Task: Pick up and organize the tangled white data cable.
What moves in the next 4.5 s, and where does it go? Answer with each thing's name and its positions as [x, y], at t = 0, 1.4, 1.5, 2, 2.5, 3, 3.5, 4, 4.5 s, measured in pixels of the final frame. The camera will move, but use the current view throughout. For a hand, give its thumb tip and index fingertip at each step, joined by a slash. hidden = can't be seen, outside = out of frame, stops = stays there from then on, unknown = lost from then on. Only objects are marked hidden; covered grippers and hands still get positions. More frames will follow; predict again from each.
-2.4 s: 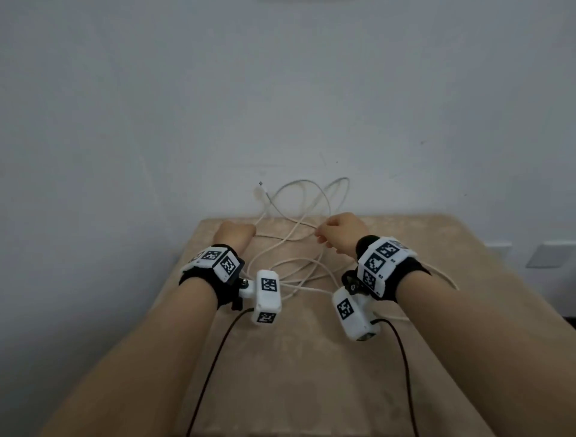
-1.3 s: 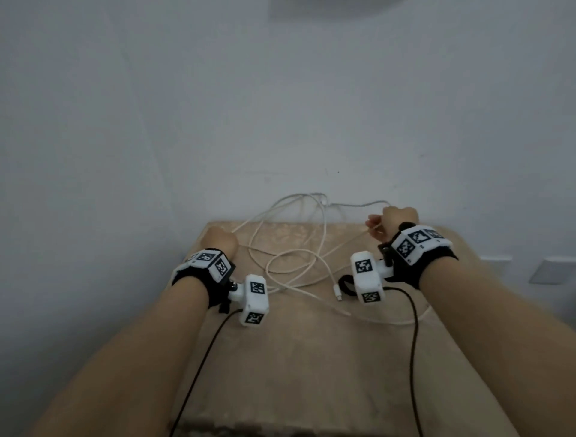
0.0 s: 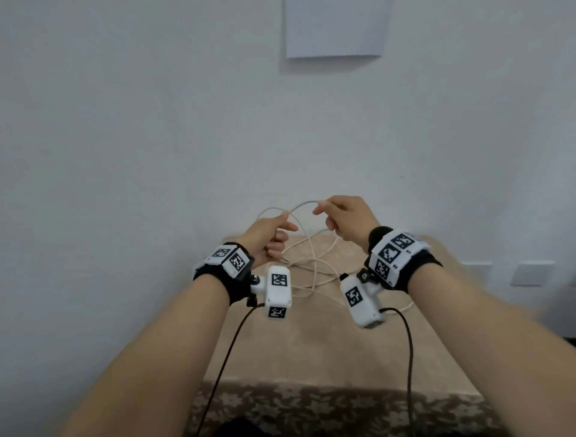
white data cable: [309, 245] [320, 228] [324, 225] [318, 216] [313, 211] [311, 203] [315, 230] [314, 222] [314, 231]
left hand: [287, 213]/[293, 229] [300, 194]/[307, 194] [302, 193]/[309, 197] [288, 181]/[296, 186] [286, 188]/[291, 185] [288, 184]/[290, 180] [302, 192]/[313, 204] [291, 190]/[301, 191] [298, 191]/[310, 200]
right hand: [320, 200]/[315, 214] [342, 185]/[344, 200] [342, 185]/[344, 201] [336, 184]/[319, 191] [339, 182]/[322, 179] [328, 196]/[317, 199] [333, 196]/[330, 204] [339, 186]/[335, 196] [329, 196]/[320, 199]

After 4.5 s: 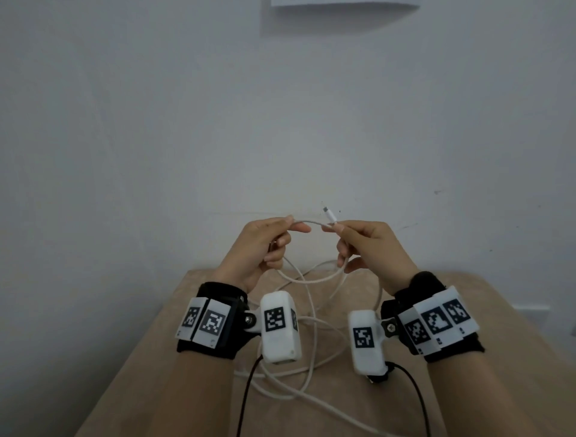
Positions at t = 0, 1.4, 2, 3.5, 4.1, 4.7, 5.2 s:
white data cable: [313, 279] [313, 291] [315, 291] [313, 295] [316, 286] [315, 280] [316, 294]
left hand: [290, 216]/[307, 230] [309, 231]/[304, 233] [309, 222]/[315, 233] [305, 227]/[312, 261] [286, 208]/[283, 234] [277, 207]/[276, 228] [300, 224]/[307, 257]
right hand: [337, 224]/[322, 228] [321, 232]/[309, 251] [329, 229]/[327, 250] [307, 252]/[322, 261] [325, 230]/[314, 236] [335, 220]/[319, 232] [322, 242]/[314, 254]

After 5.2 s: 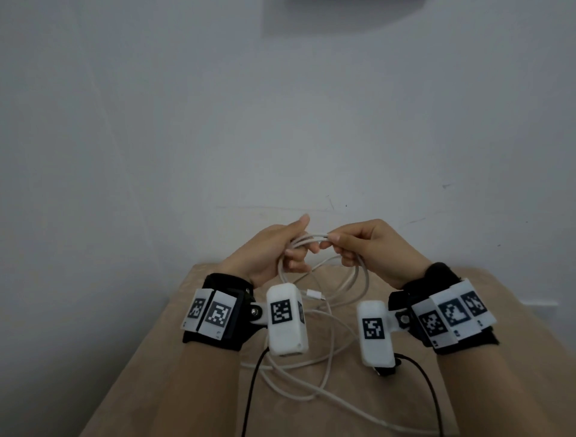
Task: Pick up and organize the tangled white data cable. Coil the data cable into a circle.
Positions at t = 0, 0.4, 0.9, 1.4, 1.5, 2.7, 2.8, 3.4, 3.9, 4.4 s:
white data cable: [324, 287] [315, 274] [315, 270] [315, 284] [315, 281] [314, 258] [314, 258] [314, 254] [321, 291] [322, 279]
left hand: [307, 216]/[315, 249] [294, 205]/[287, 229] [289, 208]/[283, 232] [311, 212]/[298, 240] [303, 205]/[292, 232] [269, 188]/[266, 214] [269, 189]/[267, 214] [274, 189]/[274, 212] [308, 211]/[304, 246] [296, 205]/[281, 229]
right hand: [330, 234]/[322, 246] [334, 224]/[318, 230] [337, 223]/[327, 228] [325, 225]/[315, 233] [330, 218]/[316, 226] [362, 204]/[348, 212] [354, 205]/[341, 214] [342, 201]/[321, 218] [326, 231]/[322, 256] [337, 213]/[323, 230]

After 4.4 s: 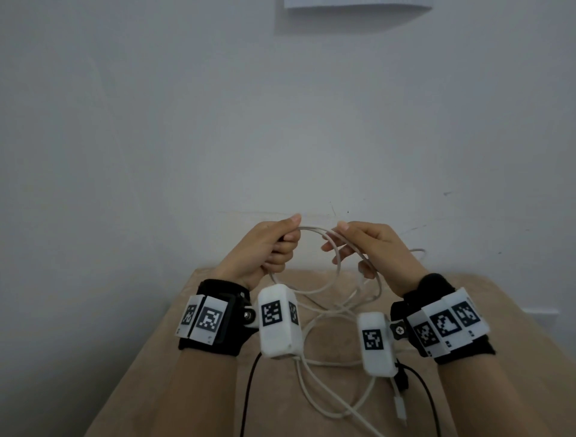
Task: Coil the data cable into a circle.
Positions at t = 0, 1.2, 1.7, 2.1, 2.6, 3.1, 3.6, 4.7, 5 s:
white data cable: [324, 287] [296, 265] [303, 263] [307, 265] [318, 262] [320, 262] [319, 252] [316, 259] [319, 260]
left hand: [299, 213]/[283, 237] [236, 201]/[239, 221] [245, 199]/[246, 219] [259, 197]/[256, 220] [271, 194]/[270, 221] [261, 194]/[263, 221] [249, 196]/[251, 218] [270, 202]/[268, 225] [272, 201]/[269, 225]
right hand: [339, 221]/[325, 238] [322, 275]/[332, 279] [323, 243]/[316, 249] [334, 231]/[324, 243] [358, 208]/[346, 212] [350, 213]/[335, 222] [355, 203]/[344, 199] [337, 216]/[328, 217] [367, 208]/[354, 208]

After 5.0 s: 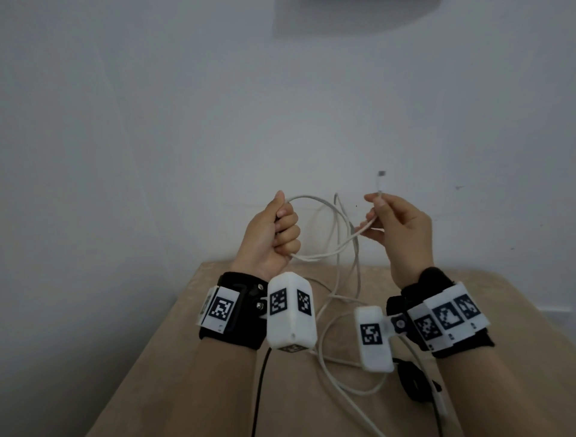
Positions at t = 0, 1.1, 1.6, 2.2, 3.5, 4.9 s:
white data cable: [328, 252] [326, 260] [336, 258] [333, 259] [337, 285] [335, 259]
left hand: [280, 193]/[277, 217] [297, 192]/[292, 219] [300, 197]/[292, 223] [299, 194]/[292, 221] [319, 225]/[314, 245] [292, 190]/[297, 209]
right hand: [379, 200]/[365, 199] [318, 236]/[332, 233] [371, 191]/[367, 200] [349, 216]/[350, 229] [322, 240]/[314, 230] [349, 205]/[329, 213]

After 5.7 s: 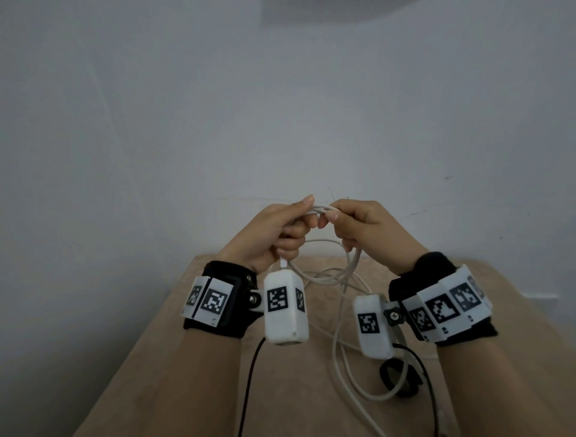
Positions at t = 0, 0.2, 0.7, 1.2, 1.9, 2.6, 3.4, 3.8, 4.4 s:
white data cable: [328, 266] [328, 263] [320, 240] [316, 229] [314, 233] [322, 235] [316, 243] [312, 235] [320, 234]
left hand: [312, 194]/[312, 225] [307, 187]/[300, 217] [263, 175]/[266, 201] [255, 173]/[260, 198] [275, 177]/[275, 204] [286, 189]/[289, 204] [287, 185]/[274, 214] [273, 181]/[264, 208] [287, 188]/[286, 215]
right hand: [327, 210]/[319, 226] [331, 202]/[317, 214] [351, 202]/[344, 215] [362, 191]/[349, 194] [342, 196]/[330, 191] [351, 191]/[334, 200] [335, 198]/[324, 214] [343, 196]/[334, 204] [346, 195]/[333, 213]

